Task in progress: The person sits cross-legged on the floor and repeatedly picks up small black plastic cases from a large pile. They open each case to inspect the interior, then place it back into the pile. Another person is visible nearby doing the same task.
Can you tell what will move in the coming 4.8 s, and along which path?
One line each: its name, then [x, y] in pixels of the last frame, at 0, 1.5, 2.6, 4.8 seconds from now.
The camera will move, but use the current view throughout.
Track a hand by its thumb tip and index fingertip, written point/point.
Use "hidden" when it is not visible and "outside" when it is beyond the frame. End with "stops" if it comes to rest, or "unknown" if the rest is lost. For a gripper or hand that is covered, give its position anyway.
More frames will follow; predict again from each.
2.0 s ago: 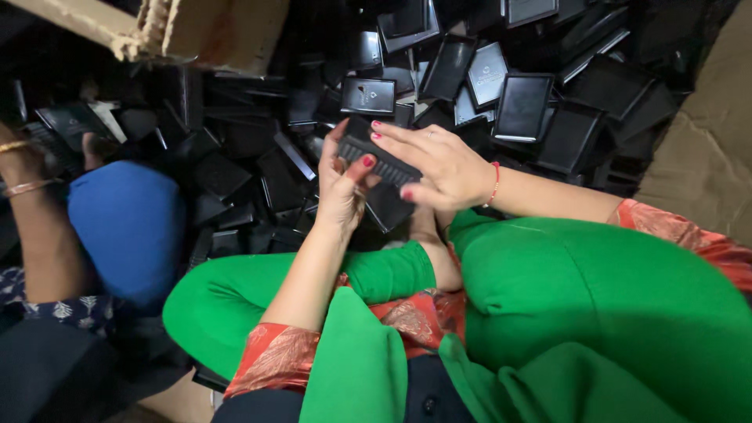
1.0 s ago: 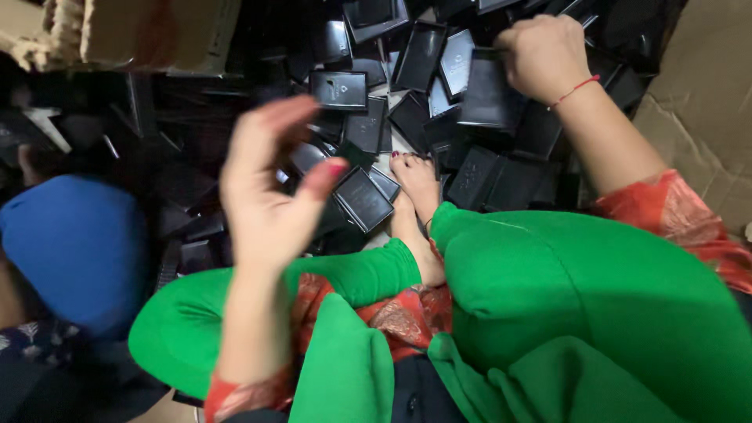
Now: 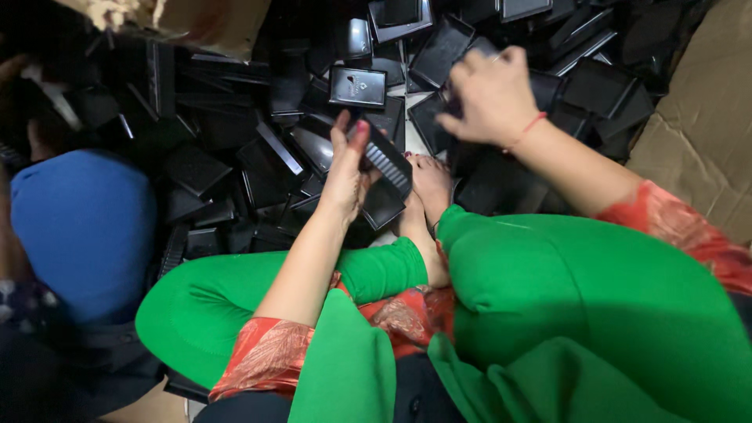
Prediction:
black ribbed case tray: hidden [420, 116] [366, 166] hidden
left hand: [358, 128]/[352, 112] [297, 102]/[164, 63] [330, 128]/[332, 123] [389, 170]/[394, 162]
right hand: [443, 128]/[457, 92] [424, 123]/[418, 105] [379, 131]/[351, 113] [567, 136]/[549, 104]

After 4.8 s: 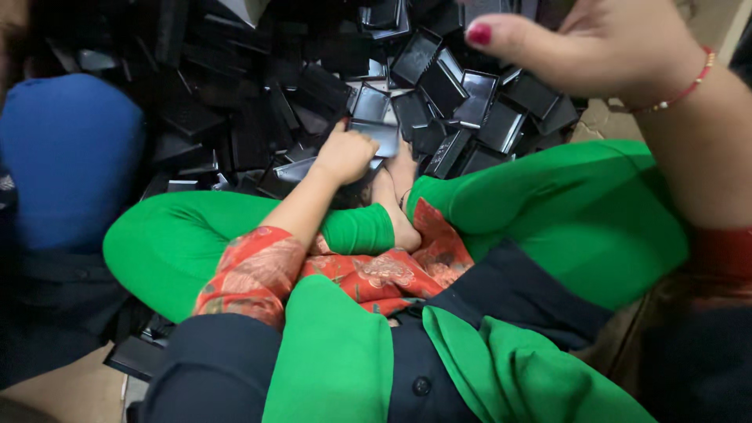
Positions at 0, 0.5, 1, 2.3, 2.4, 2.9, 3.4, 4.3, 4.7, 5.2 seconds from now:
black plastic case lid: [375, 137] [382, 131] hidden [377, 55] [373, 55] [395, 65] [407, 58] [396, 63] [418, 85] hidden
black ribbed case tray: hidden hidden [461, 20] [407, 26] [402, 29] [408, 44] [417, 39] [403, 48] [419, 74] hidden
left hand: [365, 156]/[370, 149] [369, 144]/[373, 132] [432, 81]/[433, 46] [387, 66]/[372, 12] [386, 64]/[361, 3] [410, 72]/outside [420, 80]/outside [410, 98]/outside [424, 117]/[359, 54] [368, 104]/[375, 54]
right hand: [503, 36]/[491, 16] [462, 55]/[437, 10] [451, 65]/[448, 9] [439, 63]/outside [430, 81]/[413, 6] [443, 72]/[413, 2] [433, 101]/[411, 1] [423, 109]/[393, 21] [462, 110]/[424, 36] [456, 75]/outside

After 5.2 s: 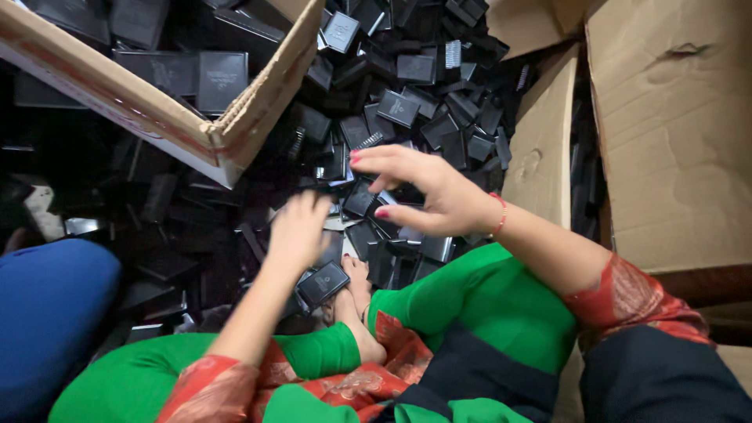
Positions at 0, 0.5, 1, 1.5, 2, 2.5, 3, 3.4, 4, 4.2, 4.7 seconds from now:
black plastic case lid: [322, 283] [338, 251] [403, 198] [435, 131] [472, 83] [495, 51] [465, 63] [365, 149] [342, 165] stops
black ribbed case tray: hidden hidden hidden hidden hidden hidden [356, 175] [347, 184] [342, 197] [344, 203] [342, 204]
left hand: [325, 236]/[327, 199] [336, 253]/[335, 236] [341, 252]/[332, 215] [333, 278]/[318, 226] [355, 221]/[345, 185] [372, 176]/[385, 147] [332, 167]/[333, 138] [332, 198]/[336, 163] [339, 206]/[325, 154] [335, 212]/[324, 153] [343, 218]/[322, 146]
right hand: [383, 215]/[357, 167] [381, 223]/[354, 180] [393, 183]/[386, 174] [442, 137]/[416, 111] [627, 79]/[570, 66] [520, 84]/[468, 84] [438, 110]/[418, 85] [365, 198]/[345, 148] [370, 211]/[342, 165] [372, 206]/[344, 165] [369, 228]/[339, 178]

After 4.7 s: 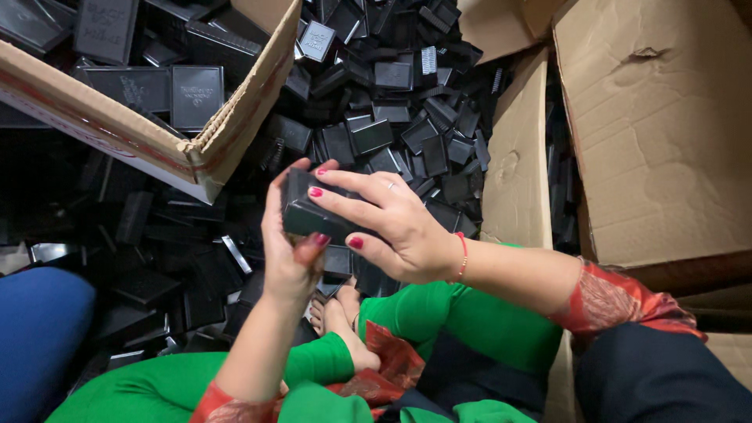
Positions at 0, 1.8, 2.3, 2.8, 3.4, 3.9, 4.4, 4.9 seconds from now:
black ribbed case tray: hidden hidden [309, 247] [378, 205] [390, 163] [371, 166] [365, 175] [354, 187]
black plastic case lid: hidden hidden hidden hidden [327, 201] [357, 192] [350, 198] [350, 197]
left hand: [326, 234]/[301, 161] [233, 146]/[190, 117] [325, 271]/[318, 255] [334, 172]/[331, 161] [333, 202]/[319, 187] [346, 180]/[335, 143] [349, 200]/[323, 151] [350, 195]/[333, 159]
right hand: [353, 243]/[320, 195] [411, 166]/[426, 101] [404, 159]/[407, 131] [403, 200]/[365, 171] [407, 164]/[397, 150] [377, 211]/[375, 144] [390, 221]/[369, 158] [386, 218]/[364, 165]

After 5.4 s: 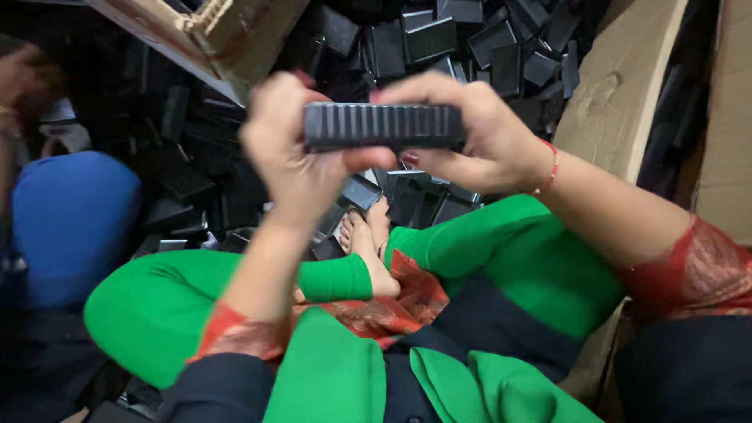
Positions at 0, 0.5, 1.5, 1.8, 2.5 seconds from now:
black plastic case lid: [408, 197] [408, 197] [409, 192] [386, 179] [373, 107]
left hand: [379, 159]/[317, 109] [366, 111]/[374, 97] [423, 206]/[405, 172] [381, 183]/[375, 165] [391, 156]/[356, 68]
right hand: [413, 150]/[388, 90] [520, 78]/[539, 17] unknown

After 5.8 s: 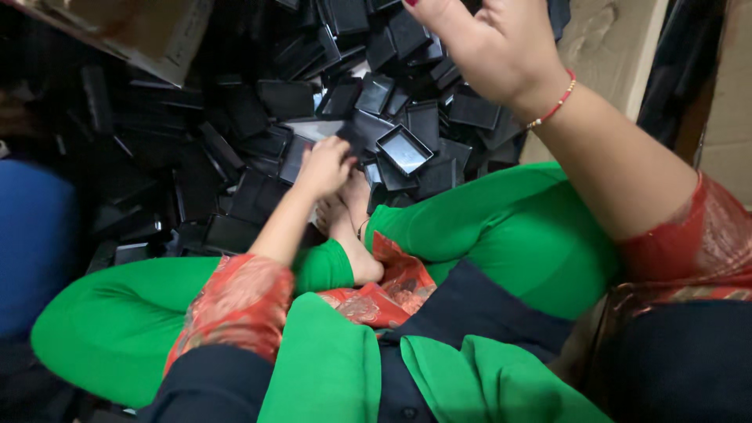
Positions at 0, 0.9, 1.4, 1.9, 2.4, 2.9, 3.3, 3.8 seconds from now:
black ribbed plastic case: [349, 140] [342, 85] [312, 86] [305, 100] [319, 140] hidden hidden hidden
black plastic case half: hidden hidden hidden hidden hidden [293, 170] [312, 152] [340, 101]
left hand: [358, 161]/[353, 152] [293, 93]/[350, 78] [332, 125]/[304, 52] [338, 141]/[266, 54] [333, 172]/[271, 101] unknown
right hand: outside/[426, 11] [354, 92]/[327, 19] [348, 102]/[311, 24] [337, 133]/[298, 79] [355, 167]/[305, 112] [417, 63]/[418, 26] [407, 85]/[404, 36] [378, 142]/[323, 55]

